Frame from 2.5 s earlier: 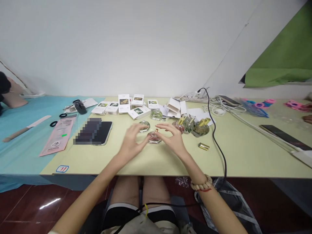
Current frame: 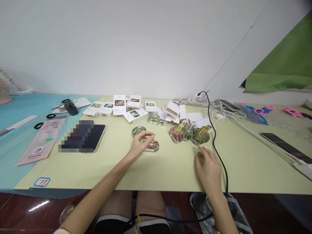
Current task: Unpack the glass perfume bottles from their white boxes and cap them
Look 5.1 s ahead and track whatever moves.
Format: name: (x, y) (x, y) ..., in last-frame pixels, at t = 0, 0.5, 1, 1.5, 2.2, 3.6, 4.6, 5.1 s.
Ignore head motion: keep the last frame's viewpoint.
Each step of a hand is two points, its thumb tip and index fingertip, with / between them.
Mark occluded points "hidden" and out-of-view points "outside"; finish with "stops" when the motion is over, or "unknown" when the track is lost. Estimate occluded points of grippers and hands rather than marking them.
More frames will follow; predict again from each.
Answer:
gold bottle cap: (201, 156) (182, 142) (166, 131) (153, 118) (157, 126) (154, 129) (154, 135) (154, 139)
left hand: (153, 137)/(155, 137) (154, 137)/(156, 140) (153, 135)/(156, 137) (156, 137)/(156, 139) (155, 137)/(157, 138) (156, 142)/(157, 140) (156, 143)/(157, 140) (157, 151)/(155, 145)
right hand: (197, 156)/(199, 147) (180, 146)/(180, 137) (167, 130)/(164, 121) (155, 116)/(154, 114) (158, 121)/(155, 122) (155, 130)/(152, 124) (155, 139)/(150, 132) (154, 145)/(149, 138)

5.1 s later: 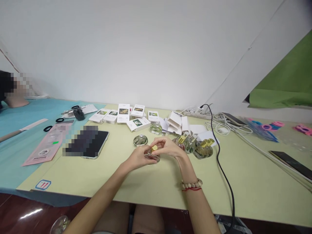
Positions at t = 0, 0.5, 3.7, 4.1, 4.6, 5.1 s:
pink glass perfume bottle: (152, 157) (151, 154) (142, 130) (150, 148) (153, 133) (147, 130)
gold bottle cap: (155, 149) (154, 145) (145, 128) (154, 142) (154, 127) (148, 124)
pale green glass perfume bottle: (140, 141) (140, 141) (140, 141) (140, 140) (136, 139) (147, 150)
left hand: (157, 162)/(155, 156) (156, 159)/(152, 149) (103, 92)/(109, 101) (143, 143)/(141, 132) (139, 140)/(136, 138) (151, 153)/(146, 146)
right hand: (154, 155)/(150, 148) (152, 151)/(149, 144) (149, 118)/(146, 114) (152, 153)/(152, 135) (150, 138)/(154, 132) (159, 138)/(156, 134)

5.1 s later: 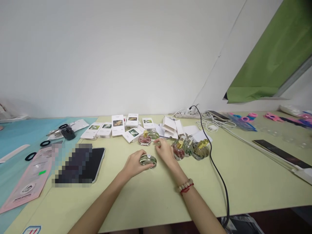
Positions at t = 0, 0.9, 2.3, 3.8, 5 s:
pale green glass perfume bottle: (148, 161) (142, 155) (143, 154) stops
left hand: (153, 165)/(147, 158) (145, 162)/(144, 151) (143, 159)/(142, 153) (140, 152)/(143, 146) (139, 152)/(143, 145)
right hand: (158, 146)/(155, 142) (159, 147)/(157, 144) (154, 149)/(156, 148) (147, 147)/(145, 142) (150, 141)/(148, 138)

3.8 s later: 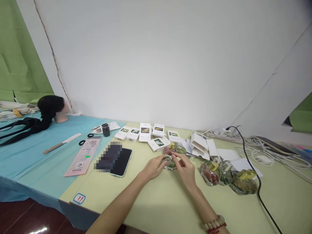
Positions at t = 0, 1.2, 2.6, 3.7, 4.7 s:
right hand: (174, 159)/(172, 154) (178, 154)/(175, 151) (180, 154)/(179, 151) (172, 158)/(173, 149) (190, 163)/(189, 153)

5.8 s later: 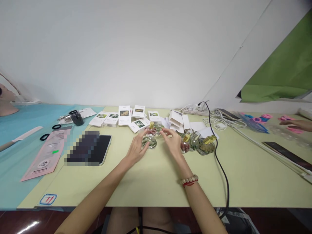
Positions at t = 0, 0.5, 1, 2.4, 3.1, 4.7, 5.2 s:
pale green glass perfume bottle: (150, 142) (151, 143) (150, 143) (167, 136) hidden (179, 148) (179, 148)
silver bottle cap: (160, 133) (153, 133) (152, 132) (168, 136) hidden (180, 137) (180, 137)
left hand: (149, 144)/(147, 130) (151, 145)/(151, 136) (152, 139)/(152, 135) (146, 144)/(146, 134) (148, 145)/(148, 134) (155, 136)/(160, 127) (155, 138)/(158, 132)
right hand: (162, 133)/(162, 130) (158, 133)/(155, 128) (157, 133)/(154, 128) (168, 135)/(166, 130) (174, 136)/(167, 130) (143, 152)/(139, 152) unknown

